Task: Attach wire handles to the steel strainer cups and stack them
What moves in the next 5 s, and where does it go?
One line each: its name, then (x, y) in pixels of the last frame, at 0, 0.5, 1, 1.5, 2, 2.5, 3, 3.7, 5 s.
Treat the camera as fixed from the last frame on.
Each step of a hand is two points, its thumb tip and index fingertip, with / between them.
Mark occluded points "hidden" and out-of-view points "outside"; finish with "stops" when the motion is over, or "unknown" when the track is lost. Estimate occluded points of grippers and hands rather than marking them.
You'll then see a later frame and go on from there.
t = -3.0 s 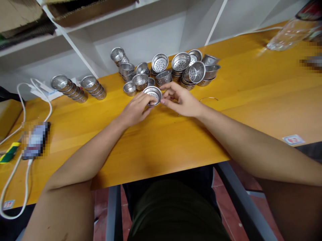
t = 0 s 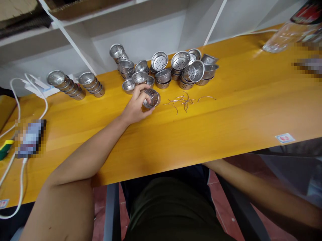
steel strainer cup: (151, 99) (150, 97) (149, 102) (147, 102) (148, 102) (149, 103) (133, 86) (82, 74) hidden
left hand: (155, 109)/(148, 103) (155, 109)/(145, 85) (155, 111)/(148, 92) (152, 111)/(149, 93) (152, 112)/(149, 93) (153, 112)/(148, 96) (146, 95)/(128, 75) (92, 83)/(74, 68) (105, 79)/(95, 60)

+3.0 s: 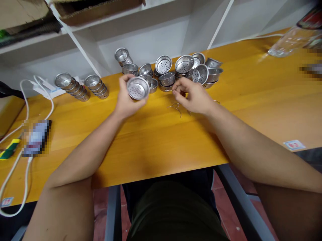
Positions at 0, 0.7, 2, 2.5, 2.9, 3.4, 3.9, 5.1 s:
steel strainer cup: (137, 88) (88, 75) hidden (90, 79) stops
steel strainer cup: (146, 80) (146, 80) (146, 80) (146, 80) (146, 80) (140, 90) (144, 91) (156, 103)
steel strainer cup: (133, 88) (133, 88) (133, 88) (131, 92) (129, 93) hidden hidden (127, 94)
left hand: (150, 97)/(132, 77) (97, 84)/(80, 70) (110, 80)/(100, 63) (135, 98)/(129, 96) (130, 99)/(129, 97) (138, 101)/(140, 93) (141, 101)/(141, 95) (163, 115)/(158, 95)
right hand: (168, 95)/(169, 92) (171, 104)/(172, 102) (171, 105)/(170, 104) (168, 104)/(170, 104) (168, 105)/(169, 105) (167, 106)/(168, 106) (164, 103)/(166, 101) (153, 99)/(157, 98)

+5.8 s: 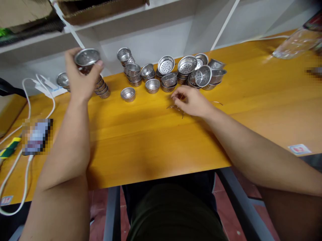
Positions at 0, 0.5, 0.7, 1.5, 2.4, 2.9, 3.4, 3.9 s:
steel strainer cup: (88, 60) (87, 72) stops
steel strainer cup: (128, 94) (128, 94) (128, 94) (128, 94) (133, 91) (155, 102) (157, 104) (156, 106)
left hand: (107, 69)/(81, 53) (104, 78)/(79, 65) (107, 78)/(80, 66) (103, 73)/(83, 68) (138, 102)/(131, 84) (157, 113)/(157, 95) (159, 115)/(160, 96) (164, 121)/(161, 97)
right hand: (171, 101)/(172, 100) (169, 103)/(170, 103) (169, 103)/(169, 103) (169, 103)/(168, 104) (166, 103)/(168, 103) (151, 114)/(151, 114) (150, 112)/(160, 113) (155, 103)/(156, 100)

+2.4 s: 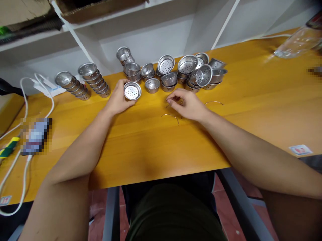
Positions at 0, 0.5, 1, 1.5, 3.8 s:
steel strainer cup: (132, 91) (155, 102) (156, 104) (156, 106) (61, 75)
left hand: (138, 102)/(131, 84) (157, 113)/(156, 95) (159, 114)/(160, 96) (164, 121)/(160, 97) (76, 87)/(52, 72)
right hand: (166, 102)/(167, 103) (151, 114)/(151, 113) (150, 112)/(160, 113) (154, 103)/(156, 100) (167, 104)/(169, 106)

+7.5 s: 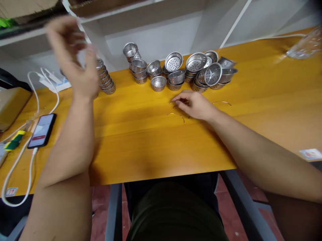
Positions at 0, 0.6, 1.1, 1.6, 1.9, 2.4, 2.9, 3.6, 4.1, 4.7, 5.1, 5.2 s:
steel strainer cup: (158, 83) (153, 91) (160, 93) (168, 100) (171, 96) (168, 105) (165, 102) (163, 100) (136, 86) (139, 88) stops
left hand: (100, 73)/(89, 39) (152, 101)/(156, 92) (157, 103)/(158, 102) (164, 108)/(167, 109) (166, 108)/(171, 92) (173, 120)/(172, 95) (162, 96)/(166, 93) (167, 113)/(163, 93) (141, 94)/(132, 82) (145, 95)/(133, 81) (149, 93)/(139, 76) (152, 94)/(143, 76)
right hand: (174, 103)/(171, 104) (171, 103)/(170, 104) (172, 102)/(171, 104) (165, 102)/(169, 94) (165, 101)/(171, 98) (167, 98)/(171, 100) (164, 99)/(161, 93) (168, 94)/(167, 93) (177, 98)/(177, 99) (173, 94)/(174, 75) (173, 93)/(175, 84) (173, 92)/(176, 87)

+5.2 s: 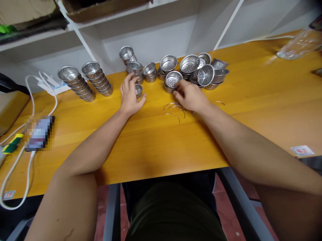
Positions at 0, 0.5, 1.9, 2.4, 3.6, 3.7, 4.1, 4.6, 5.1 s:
steel strainer cup: (174, 80) (159, 87) (161, 101) (155, 95) (134, 86) stops
left hand: (148, 95)/(139, 78) (160, 106)/(152, 80) (166, 112)/(161, 91) (160, 107)/(153, 86) (142, 93)/(129, 80) (142, 91)/(128, 79) (141, 88)/(133, 79) (141, 89)/(132, 79) (167, 111)/(160, 84)
right hand: (169, 93)/(172, 89) (162, 99)/(163, 95) (160, 97)/(164, 95) (172, 88)/(172, 82) (169, 102)/(171, 104) (169, 101)/(171, 103) (170, 97)/(172, 100) (172, 96)/(173, 91) (165, 93)/(172, 95)

